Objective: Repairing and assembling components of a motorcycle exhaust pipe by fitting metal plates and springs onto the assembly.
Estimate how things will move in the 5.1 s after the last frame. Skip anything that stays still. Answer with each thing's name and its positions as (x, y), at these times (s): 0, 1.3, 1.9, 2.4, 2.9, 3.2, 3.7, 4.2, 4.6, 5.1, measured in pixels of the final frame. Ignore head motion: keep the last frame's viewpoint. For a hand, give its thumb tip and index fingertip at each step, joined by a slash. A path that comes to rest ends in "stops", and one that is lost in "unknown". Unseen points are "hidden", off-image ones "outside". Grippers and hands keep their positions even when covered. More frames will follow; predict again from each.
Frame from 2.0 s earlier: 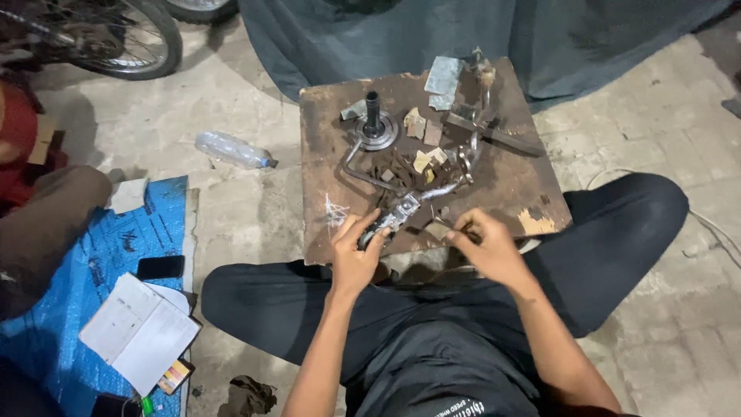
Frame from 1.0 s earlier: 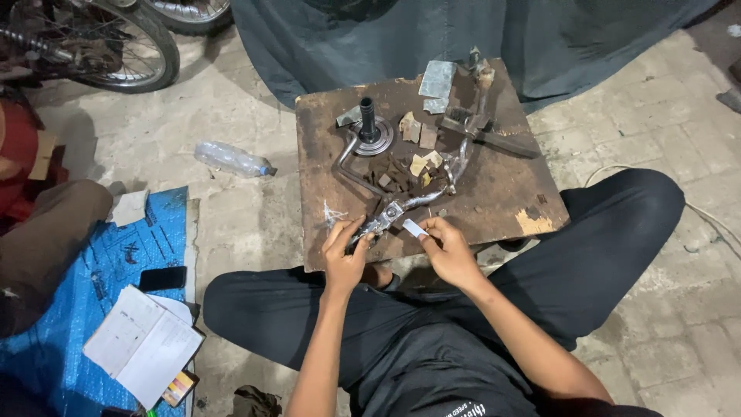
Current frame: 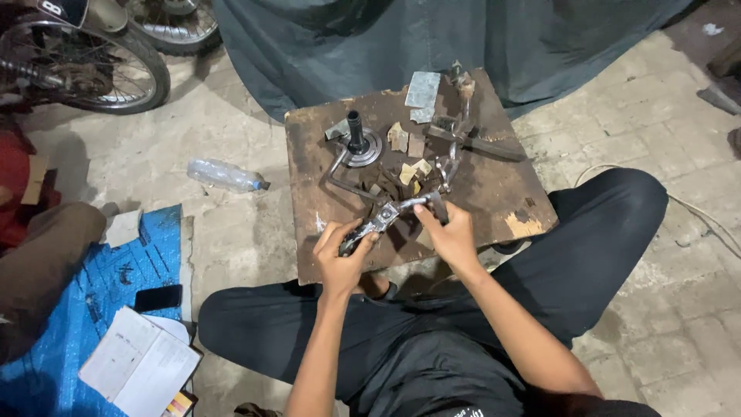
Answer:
chrome motorcycle pedal lever: (389, 212) (392, 222) (398, 220) (412, 218) (418, 231) stops
small flat metal file: (439, 207) (431, 199) (435, 197) (446, 195) (440, 256) (437, 253) (441, 249) stops
left hand: (377, 234)/(360, 219) (378, 248)/(369, 219) (377, 220)/(369, 203) (375, 190)/(368, 213) (377, 201)/(382, 221) (376, 201)/(383, 214) stops
right hand: (417, 202)/(426, 223) (415, 202)/(431, 224) (418, 205)/(432, 220) (436, 194)/(439, 214) (436, 254)/(438, 262) (432, 256)/(429, 254) (431, 248)/(427, 246) stops

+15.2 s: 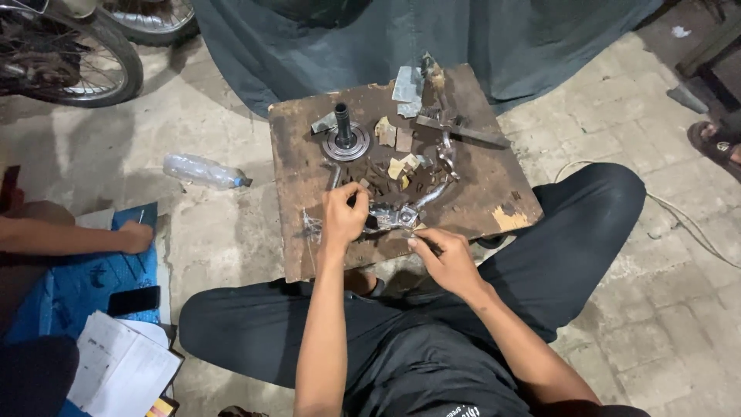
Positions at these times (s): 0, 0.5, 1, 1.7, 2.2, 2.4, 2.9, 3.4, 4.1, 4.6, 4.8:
right hand: (415, 242)/(411, 239) (415, 239)/(411, 237) (413, 237)/(412, 237) (419, 239)/(416, 239) (414, 240)/(414, 245) (418, 237)/(419, 237) (417, 240)/(416, 239) (420, 236)/(415, 237) (420, 239)/(418, 236) (427, 235)/(422, 235) (429, 231)/(419, 237)

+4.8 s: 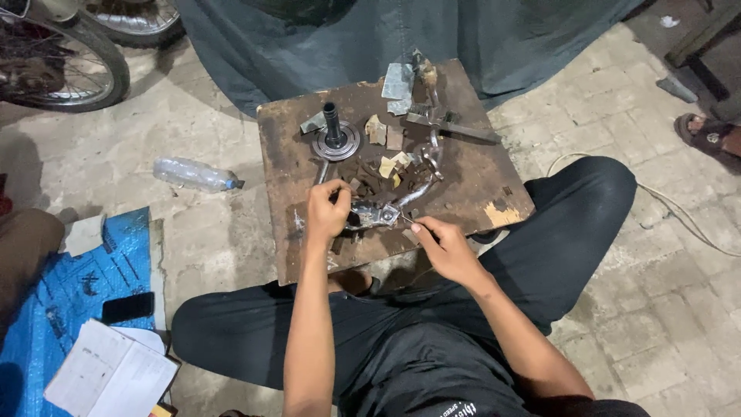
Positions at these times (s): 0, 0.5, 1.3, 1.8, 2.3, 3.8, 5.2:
small flat metal file: (419, 227) (408, 239) (397, 246) stops
left hand: (343, 192)/(354, 197) (344, 196)/(355, 201) (345, 200)/(354, 205) (341, 200)/(352, 209) (342, 199)/(352, 211) stops
right hand: (418, 226)/(409, 233) (409, 235)/(398, 243) (400, 232)/(394, 245) (400, 235)/(392, 248) stops

